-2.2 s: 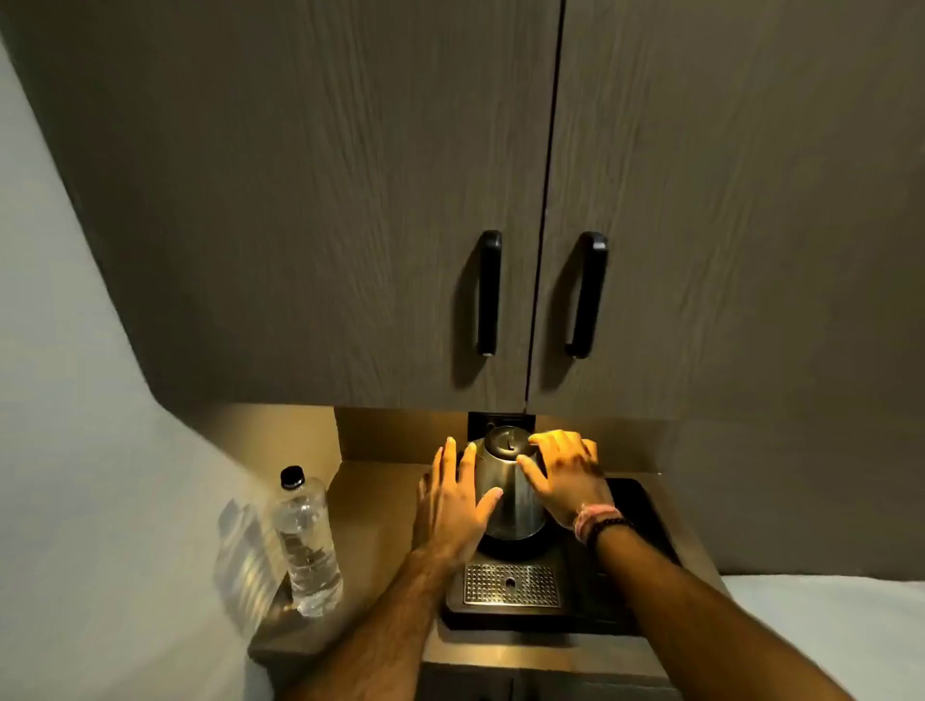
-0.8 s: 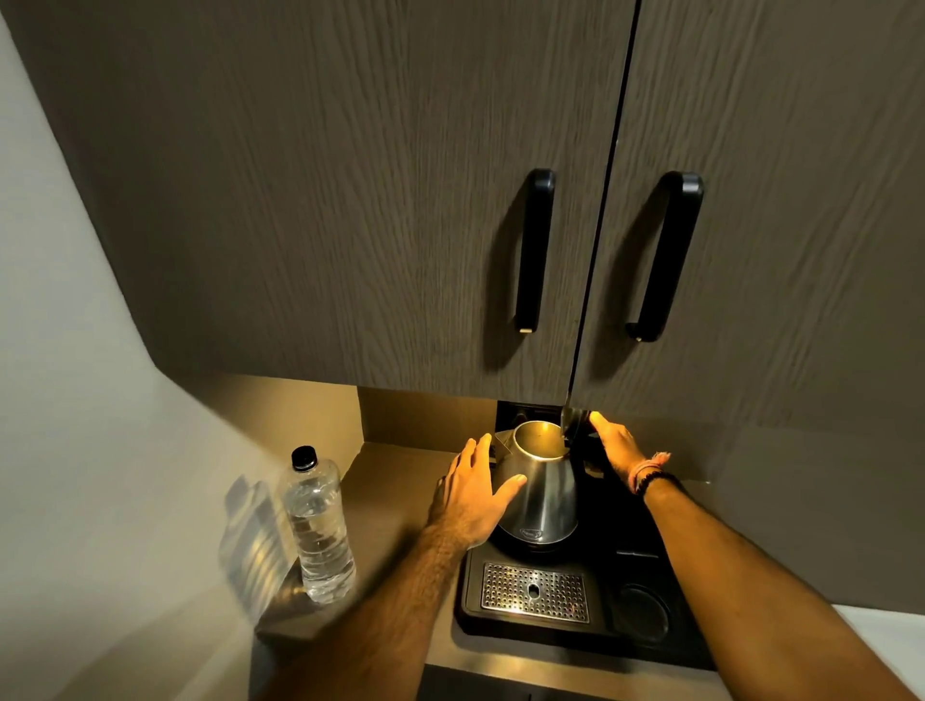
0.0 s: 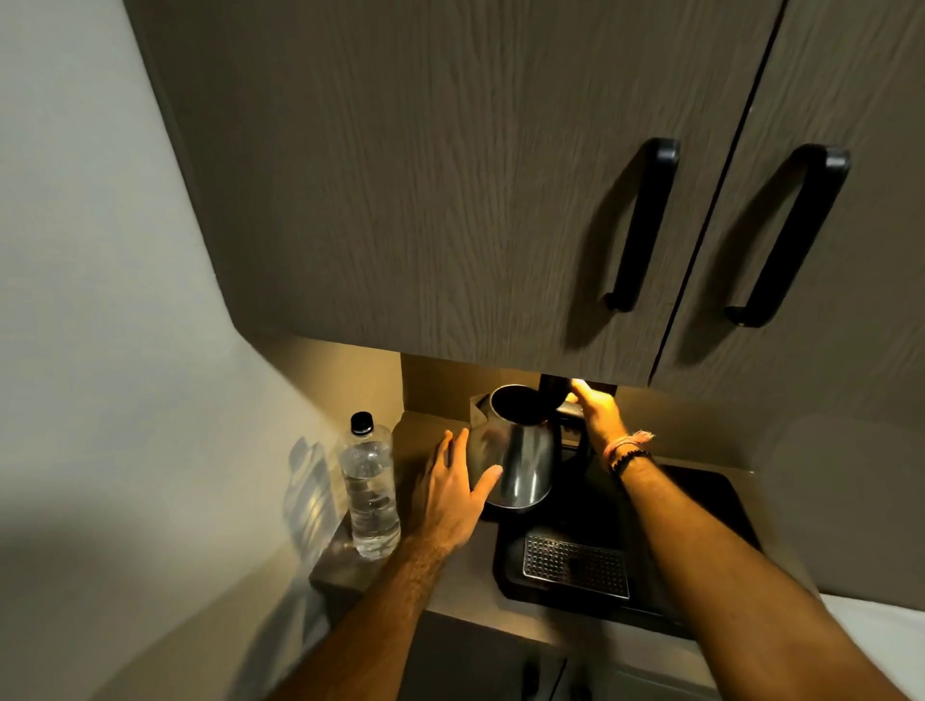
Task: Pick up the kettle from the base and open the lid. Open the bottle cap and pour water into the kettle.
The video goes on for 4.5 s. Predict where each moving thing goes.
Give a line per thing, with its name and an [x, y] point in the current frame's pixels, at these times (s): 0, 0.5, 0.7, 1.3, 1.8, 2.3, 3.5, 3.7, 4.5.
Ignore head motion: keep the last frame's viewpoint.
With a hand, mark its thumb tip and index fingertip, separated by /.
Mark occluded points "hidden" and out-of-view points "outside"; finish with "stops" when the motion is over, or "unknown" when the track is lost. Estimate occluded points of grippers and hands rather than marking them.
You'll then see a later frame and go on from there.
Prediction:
stainless steel electric kettle: [515, 449] [444, 484] stops
clear plastic water bottle: [370, 490] [370, 490] [370, 490] [370, 490] [370, 490] [370, 490] [354, 519] [356, 520] [361, 517]
black bottle cap: [361, 422] [361, 422] [360, 420] [359, 419] [435, 558] stops
left hand: [495, 467]/[461, 430] [433, 476]/[423, 466] [381, 438]/[372, 420] [384, 416]/[354, 398] [437, 561]/[435, 556] [424, 515]/[393, 516] [408, 497]/[390, 444] stops
right hand: [560, 383]/[549, 401] [473, 410]/[472, 444] [469, 410]/[467, 442] [477, 418]/[466, 432] [471, 407]/[460, 432] [476, 411]/[473, 432] [472, 405]/[466, 431] [476, 409]/[475, 435] [471, 405]/[467, 432]

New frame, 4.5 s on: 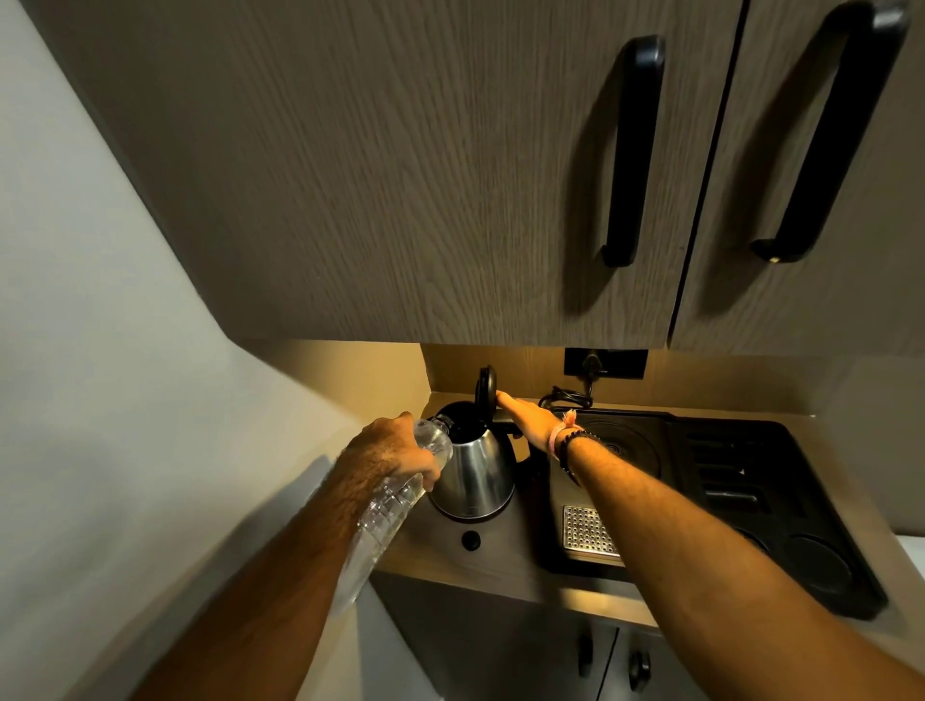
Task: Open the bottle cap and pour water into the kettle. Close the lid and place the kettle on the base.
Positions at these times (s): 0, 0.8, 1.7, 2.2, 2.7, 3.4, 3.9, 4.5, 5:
clear plastic water bottle: [389, 509] [389, 520] [391, 481] stops
black bottle cap: [471, 541] [471, 541] [471, 541] [471, 541] [435, 495] [376, 422] stops
left hand: [433, 487]/[412, 434] [436, 489]/[408, 439] [424, 459]/[354, 429] [466, 490]/[439, 482] [465, 532]/[465, 530] [384, 414]/[373, 407] [384, 419]/[373, 411] [505, 436]/[453, 395] [499, 427]/[442, 402]
right hand: [490, 382]/[492, 409] [489, 389]/[487, 405] [497, 388]/[498, 403] [498, 389]/[497, 402] [494, 391]/[498, 406] [492, 391]/[504, 405] [472, 386]/[491, 413] [497, 398]/[509, 408] [499, 430]/[509, 416]

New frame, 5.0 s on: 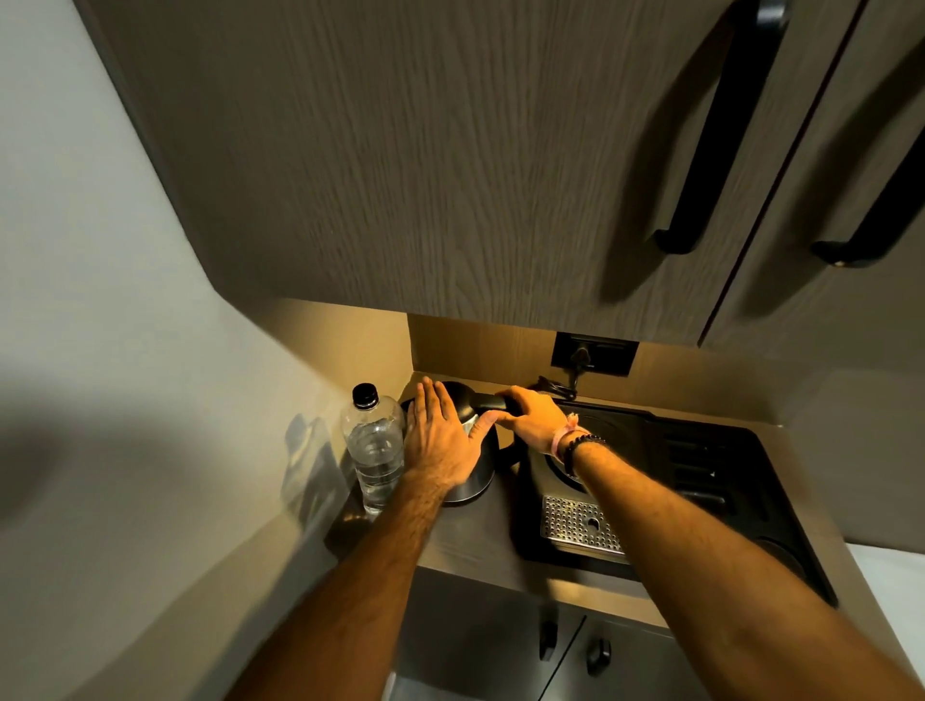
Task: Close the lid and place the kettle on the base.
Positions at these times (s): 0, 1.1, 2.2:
stainless steel electric kettle: [462, 442] [572, 417] [620, 420]
left hand: [491, 413]/[433, 382] [595, 385]/[542, 347] [629, 413]/[559, 383]
right hand: [489, 415]/[499, 402] [607, 401]/[612, 377] [673, 406]/[687, 373]

